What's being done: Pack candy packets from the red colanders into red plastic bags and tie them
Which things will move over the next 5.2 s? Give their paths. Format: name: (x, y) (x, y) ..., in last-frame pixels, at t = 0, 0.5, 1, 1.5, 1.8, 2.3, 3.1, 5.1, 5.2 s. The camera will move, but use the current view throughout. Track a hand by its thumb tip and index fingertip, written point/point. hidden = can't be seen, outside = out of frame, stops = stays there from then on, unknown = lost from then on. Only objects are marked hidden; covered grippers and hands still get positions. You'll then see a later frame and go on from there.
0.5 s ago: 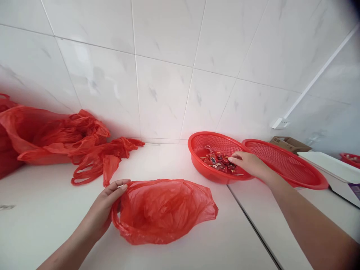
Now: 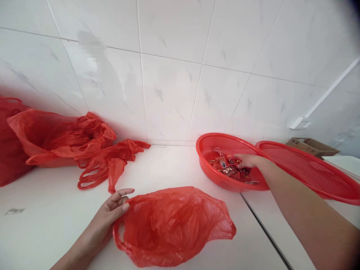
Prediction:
red plastic bag: (172, 226) (172, 226) (172, 226) (171, 226) (171, 226) (171, 226) (163, 226) (175, 214) (175, 215)
handful of red candy packets: hidden hidden (242, 163) (244, 161) (244, 159) (234, 156) (168, 222) (149, 204) (149, 204)
right hand: (238, 166)/(232, 160) (240, 175)/(229, 165) (242, 167)/(238, 164) (240, 159)/(236, 155) (239, 159)/(234, 154) (231, 154)/(225, 148) (178, 218)/(168, 211) unknown

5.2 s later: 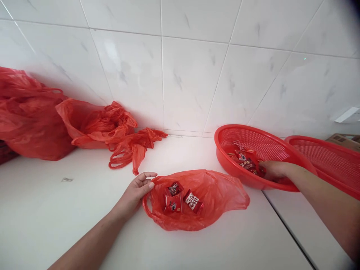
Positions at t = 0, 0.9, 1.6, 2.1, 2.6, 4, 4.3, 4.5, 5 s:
red plastic bag: (192, 200) (190, 193) (176, 183) (181, 181) (186, 174) (178, 171) (181, 164) (181, 165) (177, 160)
small handful of candy packets: (261, 169) (271, 139) (168, 178) (167, 174) (167, 174) (167, 174) hidden hidden hidden
left hand: (154, 184)/(156, 175) (157, 143)/(155, 141) (142, 154)/(142, 151) (148, 185)/(147, 167) unknown
right hand: (268, 170)/(264, 169) (269, 149)/(269, 147) (186, 177)/(177, 171) (202, 178)/(200, 177) (201, 178)/(197, 172) (206, 177)/(206, 169) (204, 176)/(203, 174) (208, 175)/(207, 172) (233, 135)/(232, 136)

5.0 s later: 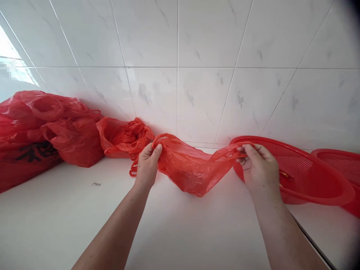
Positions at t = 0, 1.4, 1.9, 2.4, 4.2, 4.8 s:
red plastic bag: (194, 168) (198, 171) (198, 188) (197, 180) (203, 174) (200, 178)
left hand: (162, 146)/(166, 145) (175, 161)/(175, 158) (176, 195)/(179, 186) (174, 189)/(174, 174) unknown

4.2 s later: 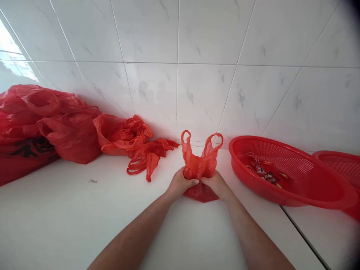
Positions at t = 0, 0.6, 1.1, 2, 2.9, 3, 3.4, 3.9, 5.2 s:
red plastic bag: (201, 174) (197, 178) (195, 184) (189, 193) (191, 194) (191, 195) (191, 193) (195, 195) (198, 179)
right hand: (198, 177)/(196, 170) (201, 171)/(199, 157) (202, 160)/(200, 159) (189, 169)/(185, 171) (195, 166)/(183, 170) (189, 173)/(182, 169) (188, 177)/(187, 175) (194, 177)/(195, 179) (213, 164)/(218, 155)

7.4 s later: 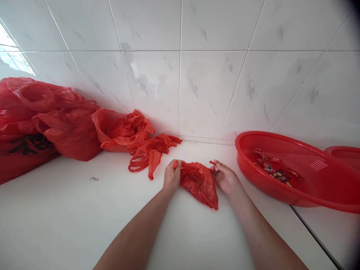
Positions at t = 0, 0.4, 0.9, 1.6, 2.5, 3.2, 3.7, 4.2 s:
red plastic bag: (200, 183) (198, 181) (200, 182) (200, 184) (201, 194) (207, 199) (203, 196) (201, 196)
left hand: (181, 161)/(184, 165) (173, 158)/(176, 166) (190, 170)/(183, 158) (186, 166)/(187, 173) (189, 168)/(189, 173) (204, 187)/(201, 177) (195, 177)/(196, 180) (195, 175)/(195, 175)
right hand: (217, 164)/(216, 162) (219, 167)/(220, 162) (215, 167)/(208, 166) (210, 162)/(210, 163) (198, 173)/(197, 177) (197, 175)/(195, 177) (201, 175)/(203, 180) (198, 175)/(197, 177)

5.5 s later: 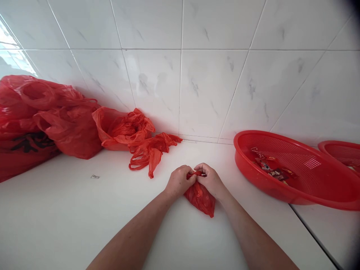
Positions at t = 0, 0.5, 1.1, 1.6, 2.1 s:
red plastic bag: (201, 196) (203, 198) (206, 198) (209, 199) (205, 195)
left hand: (193, 176)/(192, 179) (194, 179)/(194, 181) (196, 183)/(201, 183) (202, 191)/(203, 181) (197, 173)/(195, 169)
right hand: (198, 177)/(195, 171) (202, 176)/(198, 175) (202, 172)/(204, 169) (203, 171)/(204, 166) (210, 162)/(208, 165)

